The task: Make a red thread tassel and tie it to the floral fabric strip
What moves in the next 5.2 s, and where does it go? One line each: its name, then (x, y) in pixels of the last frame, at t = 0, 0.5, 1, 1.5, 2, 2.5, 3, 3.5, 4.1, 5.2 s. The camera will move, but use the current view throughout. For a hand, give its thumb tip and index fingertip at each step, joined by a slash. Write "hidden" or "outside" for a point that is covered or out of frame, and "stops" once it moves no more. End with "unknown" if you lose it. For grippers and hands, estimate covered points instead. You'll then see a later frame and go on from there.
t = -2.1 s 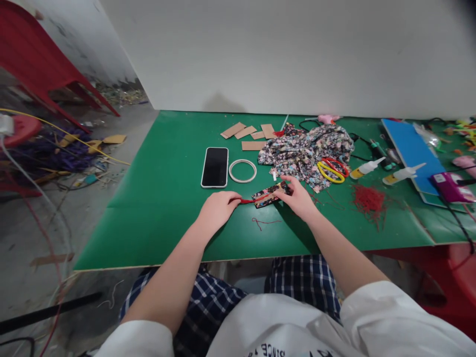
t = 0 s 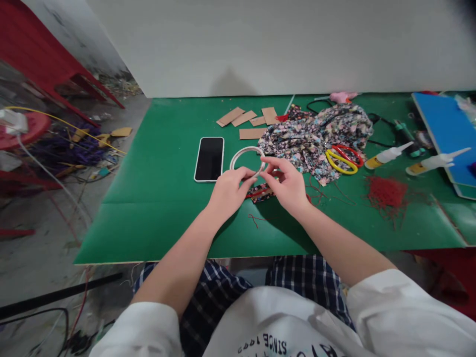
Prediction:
small piece of white tape: hidden hidden hidden hidden (257, 175) (255, 184) (253, 182) (260, 189) (257, 193) (256, 195)
left hand: (255, 178)/(256, 176) (252, 178)/(253, 178) (253, 177)/(254, 176) (255, 170)/(255, 173) (255, 182)/(254, 184) (255, 186)/(253, 188) (253, 185)/(252, 187) (264, 211)/(262, 200) (266, 222)/(265, 210) (266, 218)/(265, 211)
right hand: (264, 173)/(260, 159) (261, 176)/(257, 176) (266, 166)/(268, 171) (264, 169)/(254, 168) (261, 174)/(259, 175) (261, 180)/(260, 184) (256, 180)/(257, 183) (261, 180)/(263, 185) (255, 187)/(259, 193) (257, 188)/(258, 193)

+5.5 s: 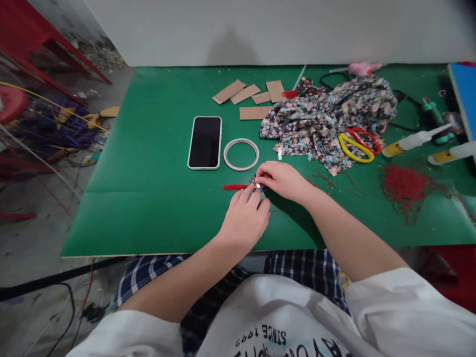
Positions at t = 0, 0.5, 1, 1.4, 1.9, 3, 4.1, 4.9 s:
left hand: (268, 212)/(266, 203) (267, 211)/(265, 202) (267, 209)/(265, 200) (246, 188)/(248, 184) (257, 205)/(258, 192) stops

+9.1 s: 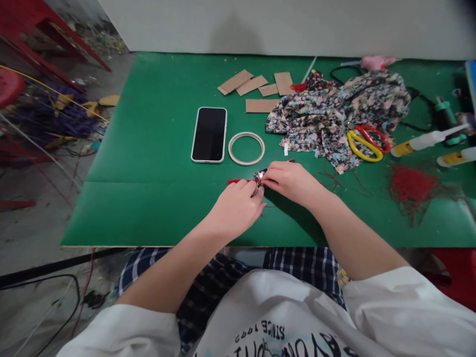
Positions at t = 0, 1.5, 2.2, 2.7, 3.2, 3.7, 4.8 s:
right hand: (264, 181)/(266, 183) (264, 181)/(265, 182) (263, 174)/(263, 176) (265, 174)/(263, 178) (263, 171)/(262, 177) (264, 171)/(263, 176) (264, 180)/(263, 180)

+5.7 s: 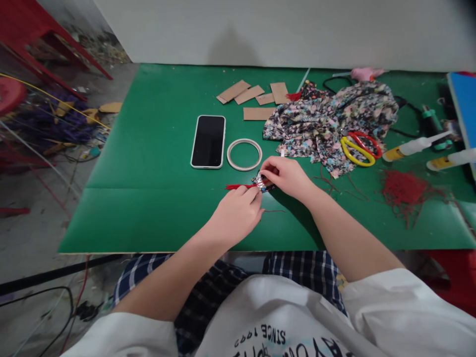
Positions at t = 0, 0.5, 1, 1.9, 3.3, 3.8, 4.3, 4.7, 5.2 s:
floral fabric strip with red tassel: (266, 181) (267, 180) (274, 179) (275, 178) (276, 159) (293, 149) (303, 144) (300, 144) (266, 188)
small piece of white tape: (260, 181) (260, 175) (273, 155) (303, 165) hidden (305, 166) (305, 166) (305, 166) hidden
left hand: (263, 209)/(261, 195) (262, 207)/(261, 195) (253, 195)/(258, 185) (266, 192)/(257, 178) (272, 183)/(255, 144) (269, 184)/(270, 173) (273, 196)/(270, 200) (255, 173)/(255, 169) (271, 193)/(271, 181)
right hand: (263, 172)/(263, 174) (263, 169)/(264, 172) (276, 157)/(276, 158) (299, 157)/(301, 161) (287, 150)/(288, 149) (308, 132)/(314, 146) (325, 123)/(319, 141) (319, 128)/(318, 145) (275, 176)/(279, 178)

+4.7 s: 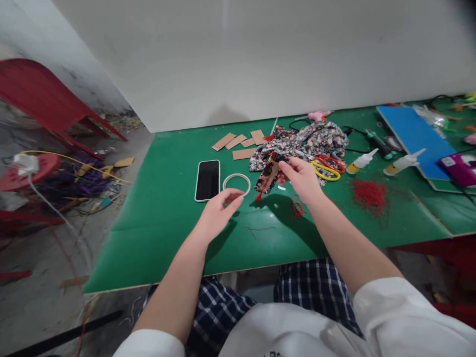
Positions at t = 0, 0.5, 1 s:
floral fabric strip with red tassel: (271, 174) (246, 207) (256, 198)
left hand: (243, 198)/(244, 195) (249, 209)/(252, 202) (247, 222)/(250, 208)
right hand: (279, 163)/(283, 172) (247, 197)/(253, 198) (268, 188)/(272, 184)

